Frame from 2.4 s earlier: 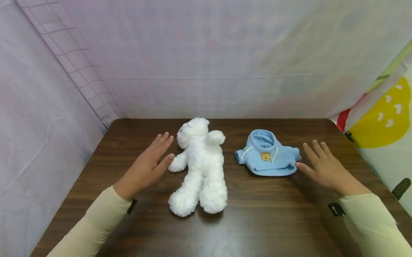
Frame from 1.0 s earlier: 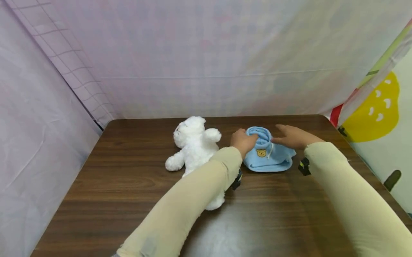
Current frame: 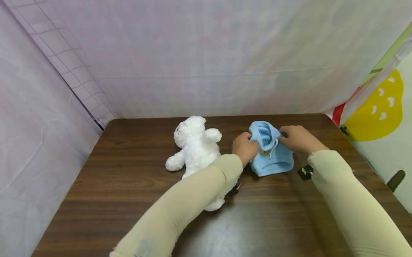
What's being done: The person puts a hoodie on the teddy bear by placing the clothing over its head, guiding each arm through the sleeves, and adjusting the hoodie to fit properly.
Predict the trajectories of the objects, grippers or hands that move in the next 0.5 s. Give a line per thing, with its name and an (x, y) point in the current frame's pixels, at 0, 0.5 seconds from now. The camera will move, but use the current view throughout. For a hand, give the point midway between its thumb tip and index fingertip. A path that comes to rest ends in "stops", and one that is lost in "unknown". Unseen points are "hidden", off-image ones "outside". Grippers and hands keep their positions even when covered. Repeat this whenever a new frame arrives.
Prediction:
right hand: (283, 138) (288, 131)

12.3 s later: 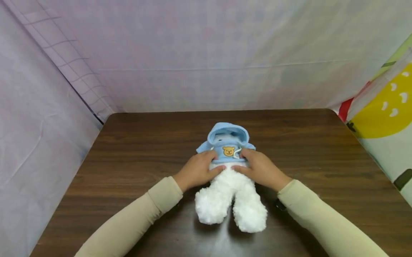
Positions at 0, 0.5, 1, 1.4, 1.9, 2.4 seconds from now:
white plush teddy bear: (230, 176) (229, 176) (231, 175) (232, 174) (240, 168) (224, 169)
small light blue hoodie: (228, 146) (229, 151) (227, 149) (228, 147) (221, 120) (209, 130)
left hand: (226, 164) (230, 161) (226, 159) (232, 164) (233, 153) unknown
right hand: (242, 164) (239, 161) (246, 153) (250, 160) (252, 147) (233, 155)

